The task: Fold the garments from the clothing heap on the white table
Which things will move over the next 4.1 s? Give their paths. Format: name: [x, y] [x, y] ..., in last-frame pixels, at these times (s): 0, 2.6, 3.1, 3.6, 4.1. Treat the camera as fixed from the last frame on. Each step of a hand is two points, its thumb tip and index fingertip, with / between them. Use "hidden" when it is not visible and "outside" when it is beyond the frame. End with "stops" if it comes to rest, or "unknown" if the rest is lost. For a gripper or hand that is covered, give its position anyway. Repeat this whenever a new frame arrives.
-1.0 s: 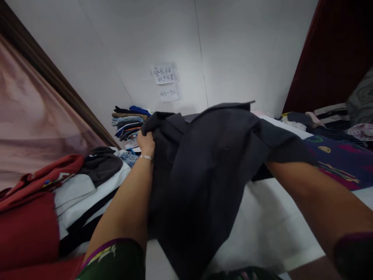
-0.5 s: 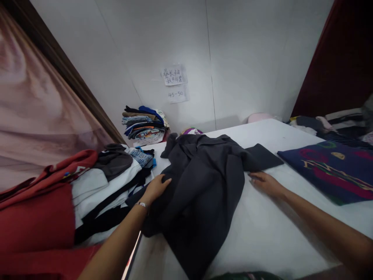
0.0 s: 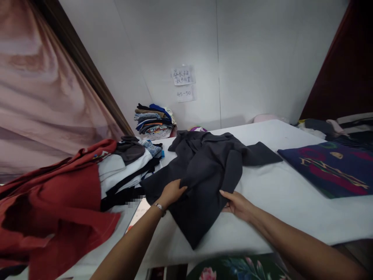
dark gray blazer: [203, 177] [242, 184] [240, 184] [209, 187] [218, 187]
left hand: [185, 187]/[184, 184] [171, 180]/[172, 187] [169, 185]/[169, 192] [147, 186]/[150, 189] [179, 181]/[176, 175]

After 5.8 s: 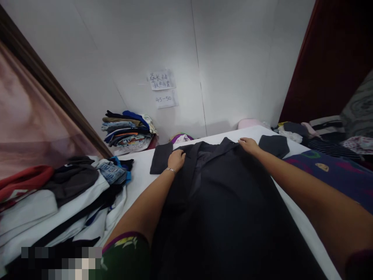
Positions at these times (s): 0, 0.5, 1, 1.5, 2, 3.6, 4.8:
dark gray blazer: [213, 198] [213, 190] [211, 193] [211, 221] [211, 204] [208, 217] [210, 215]
left hand: [185, 154]/[184, 153] [187, 151]/[182, 147] [164, 152]/[168, 149] [143, 202]/[148, 195] [185, 153]/[182, 148] [182, 265]/[180, 237] unknown
right hand: [239, 141]/[238, 141] [232, 148]/[238, 146] [247, 145]/[246, 142] [280, 182]/[275, 177] [225, 147]/[224, 140] [290, 224]/[288, 203] [302, 241]/[301, 248]

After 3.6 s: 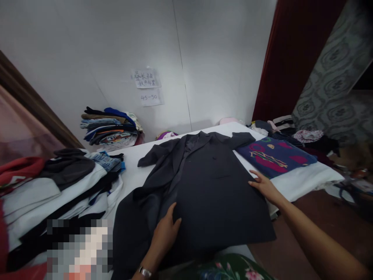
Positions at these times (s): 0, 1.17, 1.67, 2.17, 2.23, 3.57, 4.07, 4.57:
right hand: [249, 181]/[249, 171] [253, 188]/[253, 193] [259, 192]/[258, 186] [258, 195]/[256, 183] [253, 195]/[250, 182] [203, 199]/[200, 187] [199, 184]/[196, 178] [190, 155]/[191, 149]

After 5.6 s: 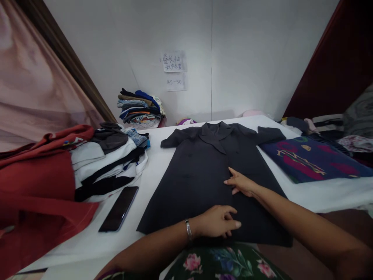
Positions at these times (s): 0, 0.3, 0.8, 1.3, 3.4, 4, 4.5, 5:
left hand: [240, 227]/[238, 215] [226, 212]/[228, 210] [207, 211]/[211, 203] [175, 159]/[172, 159] unknown
right hand: [224, 183]/[223, 168] [229, 191]/[231, 174] [228, 170]/[234, 157] [216, 143]/[217, 142] unknown

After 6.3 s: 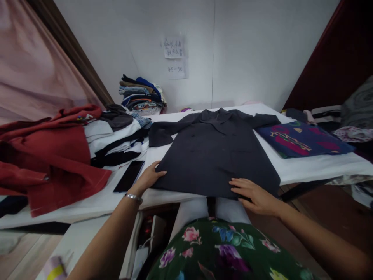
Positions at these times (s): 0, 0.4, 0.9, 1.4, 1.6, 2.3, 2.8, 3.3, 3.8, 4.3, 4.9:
dark gray blazer: [216, 149] [216, 152] [210, 153] [212, 145] [212, 145] [212, 148] [213, 141] [213, 144] [211, 151] [213, 145] [221, 123]
left hand: [168, 172]/[165, 163] [173, 167]/[170, 158] [223, 187]/[227, 174] [226, 166]/[226, 156] [225, 157]/[225, 150] [225, 156]/[225, 148] [225, 156]/[224, 148] [224, 157]/[224, 148] [225, 157]/[224, 148] [225, 157]/[224, 148] [231, 138]/[232, 141]
right hand: [240, 199]/[229, 191] [231, 155]/[228, 150] [225, 140]/[222, 137] [220, 140]/[222, 135] [218, 140]/[218, 134] [258, 126]/[254, 123] [245, 113]/[243, 111] [248, 123]/[247, 121] [262, 130]/[262, 128] [285, 102]/[288, 103] [259, 123]/[257, 125]

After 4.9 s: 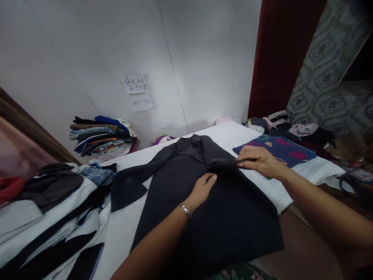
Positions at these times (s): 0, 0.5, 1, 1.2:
left hand: [216, 178]/[217, 177] [215, 176]/[230, 186] [220, 162]/[220, 160] [215, 140]/[213, 140]
right hand: [239, 163]/[238, 164] [240, 193]/[234, 195] [261, 192]/[257, 185] [261, 196]/[256, 186]

